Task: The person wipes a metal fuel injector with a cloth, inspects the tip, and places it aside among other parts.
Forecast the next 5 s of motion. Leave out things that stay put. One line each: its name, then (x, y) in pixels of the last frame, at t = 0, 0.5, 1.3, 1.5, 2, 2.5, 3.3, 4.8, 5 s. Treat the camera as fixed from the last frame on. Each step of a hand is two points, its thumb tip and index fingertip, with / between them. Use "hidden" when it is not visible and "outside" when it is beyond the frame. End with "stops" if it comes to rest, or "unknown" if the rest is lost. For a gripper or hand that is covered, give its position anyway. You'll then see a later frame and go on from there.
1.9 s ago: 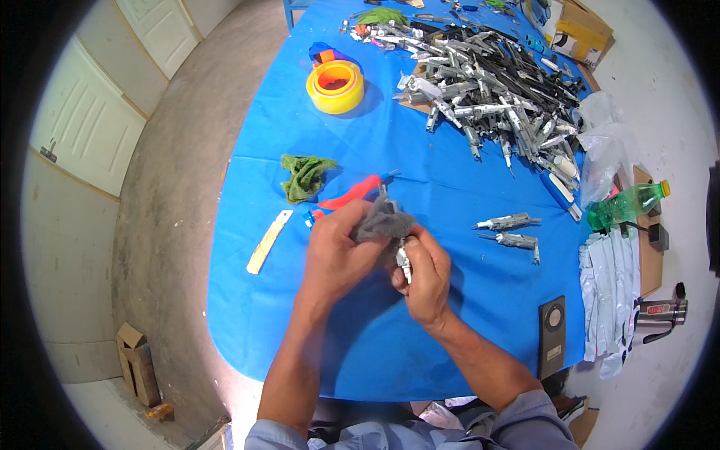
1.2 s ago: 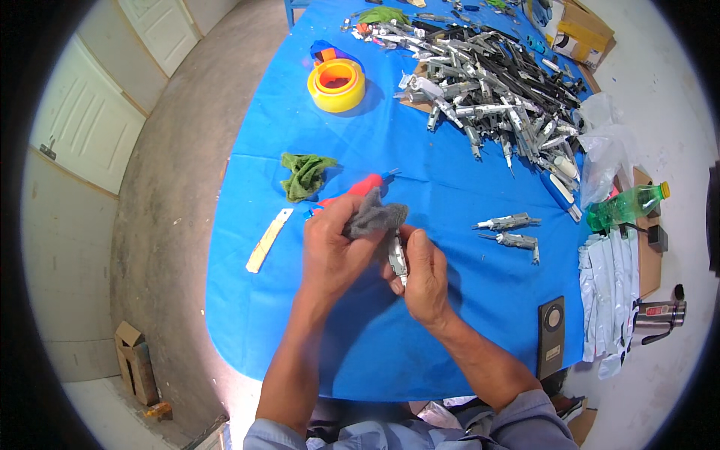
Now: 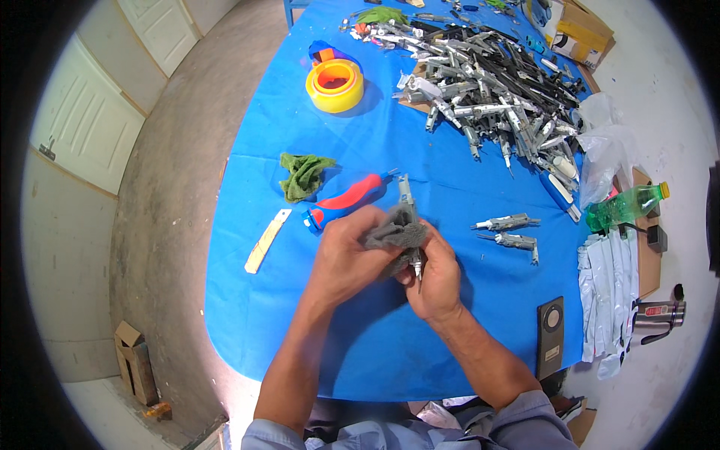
gray cloth: (396, 233) (345, 201) (400, 229) (388, 220) (395, 229) (363, 206) (395, 265) (363, 262) (377, 285)
slim gray and silver fuel injector: (412, 225) (388, 240) (413, 251) (406, 254) (409, 252) (398, 243) (393, 223) (367, 236) (375, 245)
left hand: (397, 244)/(393, 233) (352, 202)/(344, 197) (401, 238)/(396, 224) (387, 225)/(382, 210) (394, 240)/(393, 223) (368, 211)/(361, 202) (395, 271)/(390, 258) (369, 271)/(362, 265) (381, 288)/(373, 287)
right hand: (422, 225)/(398, 211) (402, 237)/(379, 218) (421, 223)/(398, 217) (415, 227)/(392, 220) (420, 223)/(394, 213) (410, 227)/(382, 219) (408, 214)/(385, 203) (381, 229)/(355, 226) (386, 228)/(358, 225)

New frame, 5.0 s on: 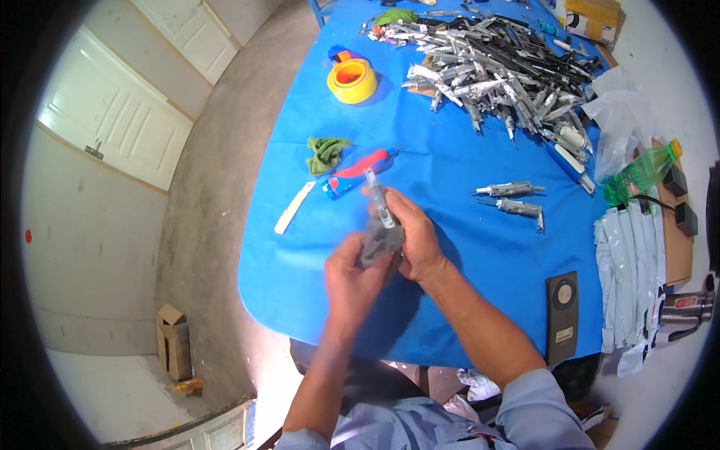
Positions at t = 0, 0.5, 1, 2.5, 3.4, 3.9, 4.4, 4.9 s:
gray cloth: (382, 244) (367, 229) (398, 257) (363, 211) (362, 218) (377, 229) (363, 228) (383, 263)
slim gray and silver fuel injector: (381, 208) (384, 215) (392, 207) (391, 221) (390, 224) (392, 219) (389, 224) (389, 216)
left hand: (386, 247)/(379, 246) (374, 226)/(366, 225) (404, 259)/(397, 258) (366, 210)/(360, 211) (371, 216)/(363, 224) (387, 232)/(377, 237) (368, 226)/(362, 231) (383, 270)/(372, 261)

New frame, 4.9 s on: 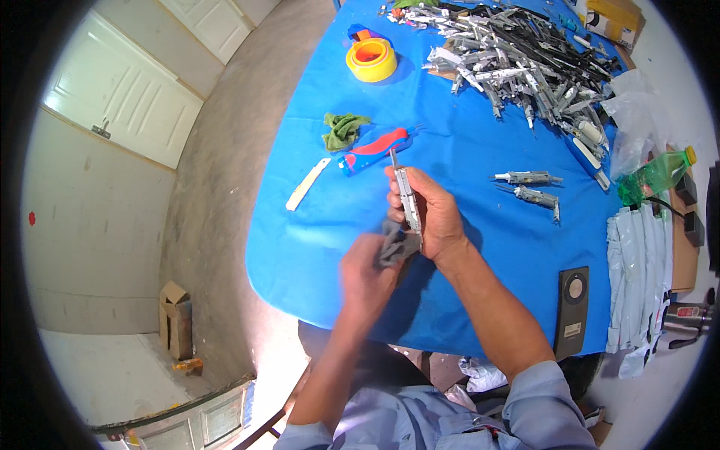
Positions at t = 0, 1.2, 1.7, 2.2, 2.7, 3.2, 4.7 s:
gray cloth: (397, 244) (364, 248) stops
slim gray and silver fuel injector: (406, 197) (401, 206) (400, 209) (400, 210) (400, 210) (397, 209) (392, 215)
left hand: (397, 252)/(386, 242) (324, 256)/(329, 251) stops
right hand: (411, 169)/(388, 170) (404, 177)/(381, 184) (403, 182)/(379, 187) (403, 179)/(379, 185) (404, 180)/(378, 184) (397, 182)/(387, 179) (388, 185)/(379, 171)

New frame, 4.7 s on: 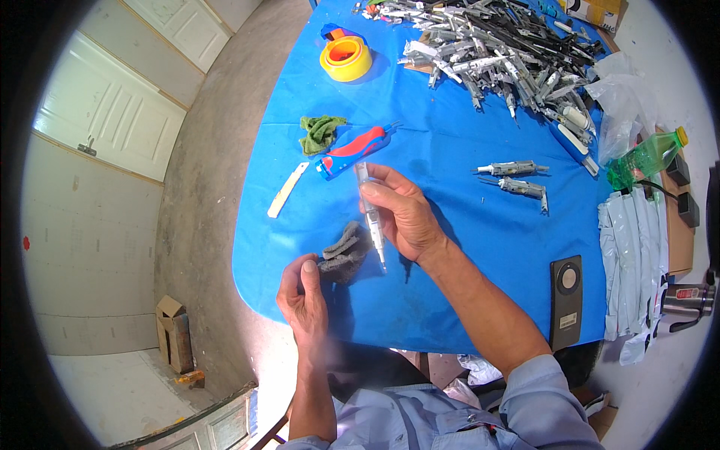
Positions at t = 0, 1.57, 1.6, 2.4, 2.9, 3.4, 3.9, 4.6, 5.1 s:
gray cloth: (344, 253) (368, 279) (368, 281) (368, 283) (357, 266) (367, 247) (356, 318) (287, 354) (297, 376)
slim gray and silver fuel injector: (372, 216) (371, 210) (371, 208) (374, 204) (356, 221) (403, 252) (375, 275) (340, 361) (339, 388)
left hand: (309, 261)/(312, 256) (375, 280)/(362, 271) (374, 283)/(361, 274) (372, 283)/(363, 275) (361, 269)/(351, 254) (362, 256)/(351, 239) (360, 326)/(332, 313) (292, 357)/(273, 351) (303, 379)/(281, 375)
right hand: (365, 186)/(356, 172) (376, 173)/(360, 166) (377, 172)/(361, 165) (380, 171)/(362, 162) (355, 202)/(335, 195) (398, 219)/(377, 206) (362, 260)/(347, 253) (330, 343)/(315, 339) (327, 365)/(318, 367)

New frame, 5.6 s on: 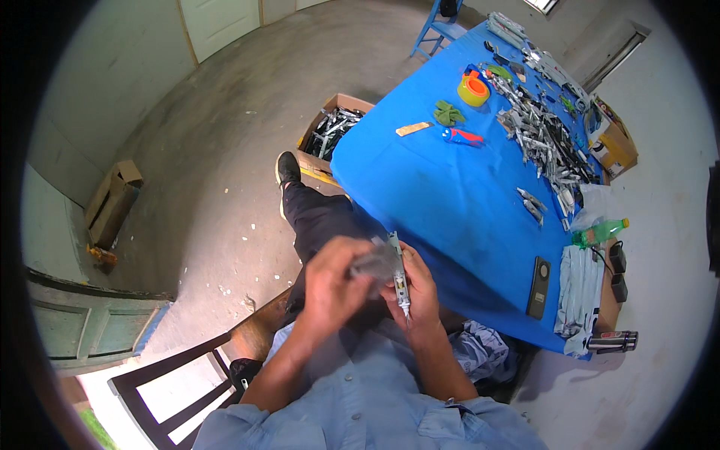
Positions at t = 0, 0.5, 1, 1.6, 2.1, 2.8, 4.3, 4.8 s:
gray cloth: (376, 262) (375, 250) (377, 275) (379, 252) (397, 287) (390, 272) (390, 246) (408, 294)
slim gray and silver fuel injector: (401, 278) (384, 289) (391, 276) (382, 283) (391, 265) (402, 273) (395, 282) (406, 265)
left hand: (370, 265)/(367, 251) (367, 254)/(369, 237) (370, 283)/(376, 263) (368, 254)/(375, 240) (382, 288)/(395, 272) (384, 274)/(390, 260) (378, 251)/(386, 236) (395, 292)/(409, 277)
right hand: (409, 254)/(389, 245) (390, 266)/(375, 259) (400, 257)/(382, 253) (388, 259)/(374, 253) (404, 254)/(385, 247) (415, 253)/(397, 245) (405, 259)/(388, 259) (418, 247)/(396, 240)

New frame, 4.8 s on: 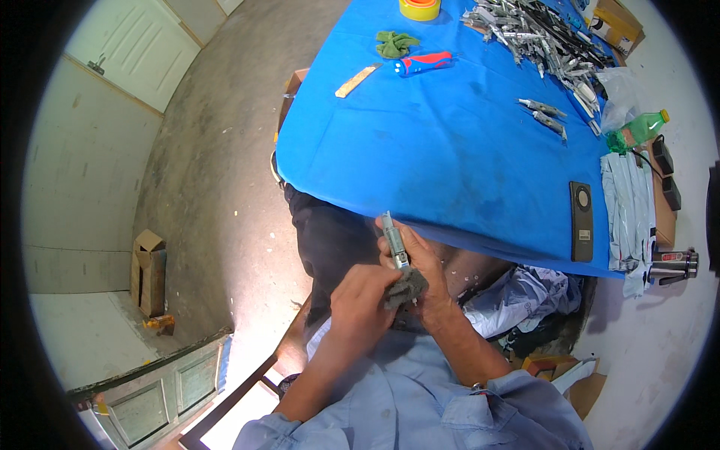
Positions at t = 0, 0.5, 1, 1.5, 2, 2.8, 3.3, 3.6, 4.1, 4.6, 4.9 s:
gray cloth: (405, 290) (378, 238) (410, 287) (384, 241) (407, 258) (382, 152) (377, 157) (407, 161) (391, 156) (402, 168) (383, 163)
slim gray and silver fuel injector: (398, 252) (397, 272) (405, 254) (403, 275) (412, 267) (481, 151) (428, 159) (432, 167) (424, 164) stops
left hand: (393, 289)/(396, 274) (362, 246)/(366, 227) (397, 290)/(401, 271) (372, 244)/(374, 226) (389, 263)/(397, 244) (379, 160)/(376, 144) (374, 163)/(371, 145) (397, 168)/(407, 146) (370, 160)/(388, 140) (392, 173)/(405, 153) (373, 170)/(384, 153)
right hand: (405, 227)/(379, 225) (400, 241)/(376, 239) (410, 229)/(382, 227) (406, 240)/(382, 237) (413, 224)/(388, 220) (475, 129)/(464, 121) (427, 167)/(424, 150) (427, 169)/(425, 158) stops

